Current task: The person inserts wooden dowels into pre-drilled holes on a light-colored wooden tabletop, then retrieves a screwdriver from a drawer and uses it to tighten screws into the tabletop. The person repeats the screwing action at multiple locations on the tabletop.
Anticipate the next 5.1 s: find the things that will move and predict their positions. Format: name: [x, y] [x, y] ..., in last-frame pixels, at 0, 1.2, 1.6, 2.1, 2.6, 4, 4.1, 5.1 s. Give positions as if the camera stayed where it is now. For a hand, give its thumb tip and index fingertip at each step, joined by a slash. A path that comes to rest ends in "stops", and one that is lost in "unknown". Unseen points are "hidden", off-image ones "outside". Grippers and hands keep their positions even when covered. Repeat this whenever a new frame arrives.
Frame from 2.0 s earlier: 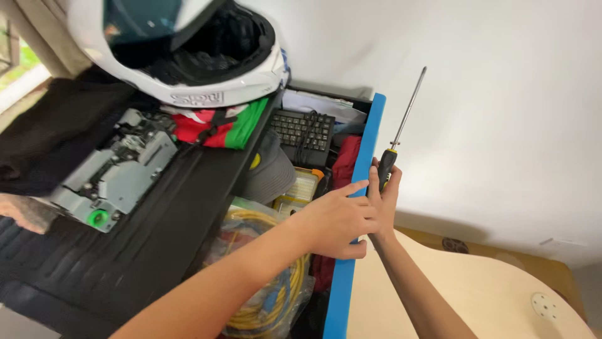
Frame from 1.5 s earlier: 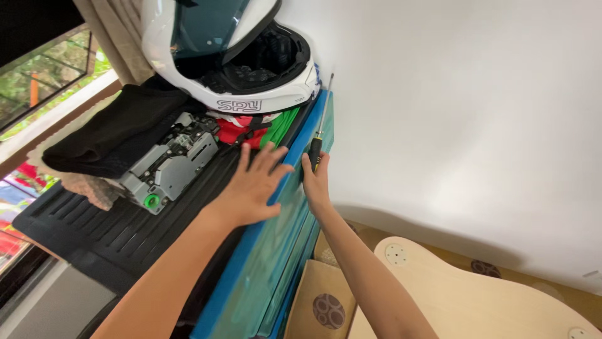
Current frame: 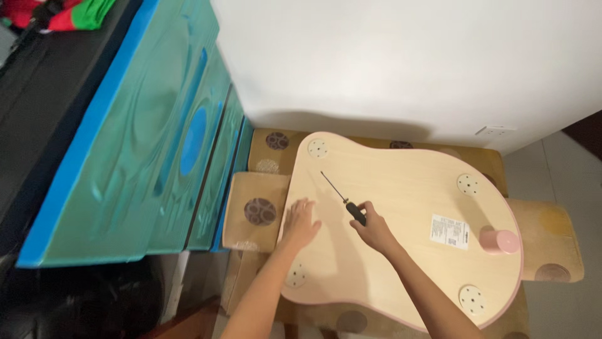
black and yellow screwdriver: [345, 201] [325, 146] [325, 145] [322, 143] [314, 136] [318, 138] [320, 140] [321, 142]
left hand: [318, 222]/[312, 200] [325, 209]/[321, 170] [323, 205]/[307, 165] stops
right hand: [350, 219]/[358, 208] [337, 149]/[337, 145] [336, 147]/[335, 143] [330, 145]/[331, 137] [308, 128]/[323, 125] [310, 131]/[323, 124] [315, 134]/[328, 132] [314, 131]/[331, 131]

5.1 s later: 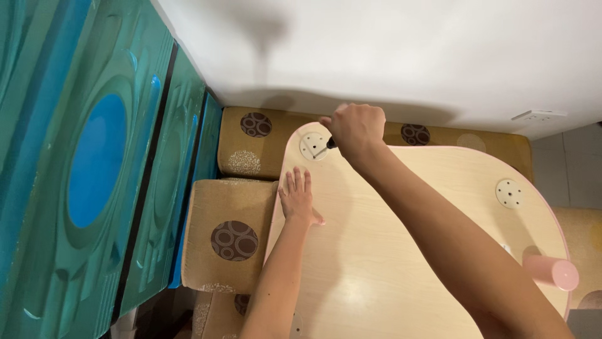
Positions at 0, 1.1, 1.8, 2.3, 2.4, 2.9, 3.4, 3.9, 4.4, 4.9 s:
right hand: [321, 126]/[347, 126] [311, 130]/[337, 121] [318, 117]/[342, 120] [328, 143]/[328, 128] [328, 135]/[337, 121] [318, 138]/[328, 122] [325, 141]/[319, 121] [320, 134]/[322, 122] [330, 135]/[328, 124] [329, 141]/[335, 135]

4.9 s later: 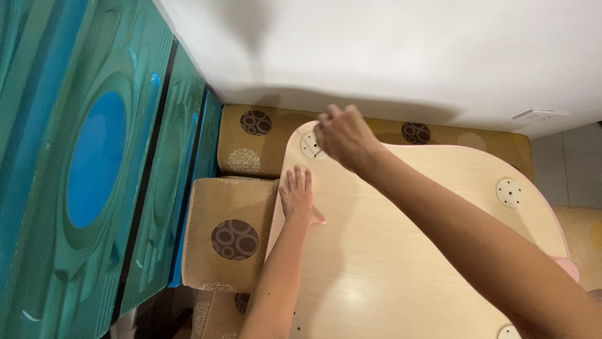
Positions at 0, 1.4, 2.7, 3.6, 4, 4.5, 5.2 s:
black and yellow screwdriver: [323, 148] [319, 126] [322, 130] [323, 135] [324, 142] [375, 162] [270, 291]
left hand: [322, 225]/[306, 168] [312, 159]/[310, 151] [311, 158]/[311, 150] [310, 156]/[308, 152] [310, 156]/[308, 151] [313, 150]/[310, 146] unknown
right hand: [330, 140]/[336, 134] [312, 132]/[319, 106] [315, 130]/[316, 106] [322, 132]/[318, 111] [336, 143]/[318, 142] [412, 177]/[412, 155] outside/[332, 304]

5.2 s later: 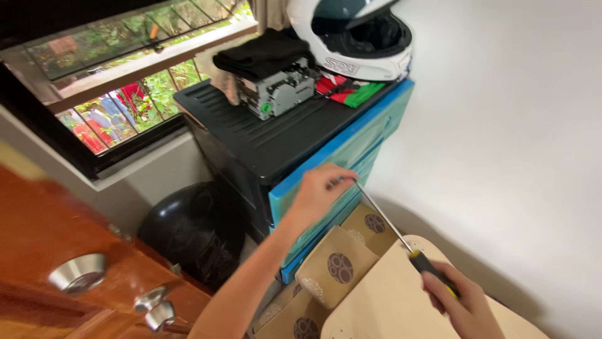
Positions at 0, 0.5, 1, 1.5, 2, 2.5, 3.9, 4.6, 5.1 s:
black and yellow screwdriver: [413, 253] [340, 185] [406, 210] [448, 313] [439, 305] [433, 298] [415, 276] [423, 277] [421, 273]
small metal screw: [352, 179] [275, 147] [257, 184] hidden hidden hidden hidden hidden hidden
left hand: [352, 185]/[355, 177] [277, 149]/[278, 146] [357, 160]/[357, 148] [404, 289]/[407, 278] [387, 290]/[387, 266] [378, 300]/[378, 271] [378, 319]/[377, 273] stops
right hand: [430, 280]/[426, 276] [354, 202]/[350, 208] [417, 235]/[409, 237] [455, 326]/[460, 328] [444, 315]/[451, 320] [438, 301]/[448, 307] [414, 273]/[419, 263] [425, 272]/[434, 268] [422, 274]/[426, 267]

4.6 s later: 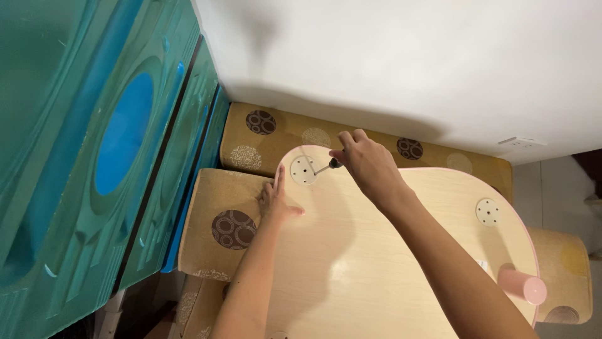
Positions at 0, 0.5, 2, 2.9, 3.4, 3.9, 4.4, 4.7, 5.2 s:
right hand: [332, 157]/[342, 143] [328, 165]/[331, 150] [329, 161]/[343, 155] [317, 162]/[330, 151] [331, 162]/[344, 142] [324, 165]/[338, 148] [322, 156]/[335, 140] [323, 163]/[330, 148] [319, 158]/[322, 149]

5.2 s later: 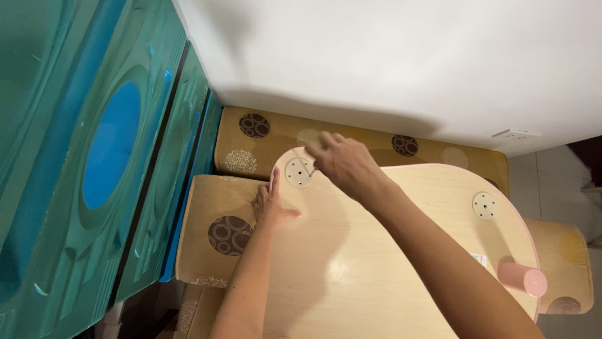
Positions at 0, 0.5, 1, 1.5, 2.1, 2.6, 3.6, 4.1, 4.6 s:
left hand: [298, 218]/[274, 167] [298, 218]/[274, 168] [298, 217]/[274, 168] [299, 215]/[275, 165] [309, 183]/[307, 168] [308, 178]/[307, 173] stops
right hand: [311, 157]/[314, 148] [312, 156]/[328, 144] [319, 154]/[320, 136] [322, 156]/[318, 140] [322, 153]/[341, 146] [316, 163]/[332, 145] [326, 174]/[320, 154] [320, 174]/[324, 151] [329, 170]/[318, 152]

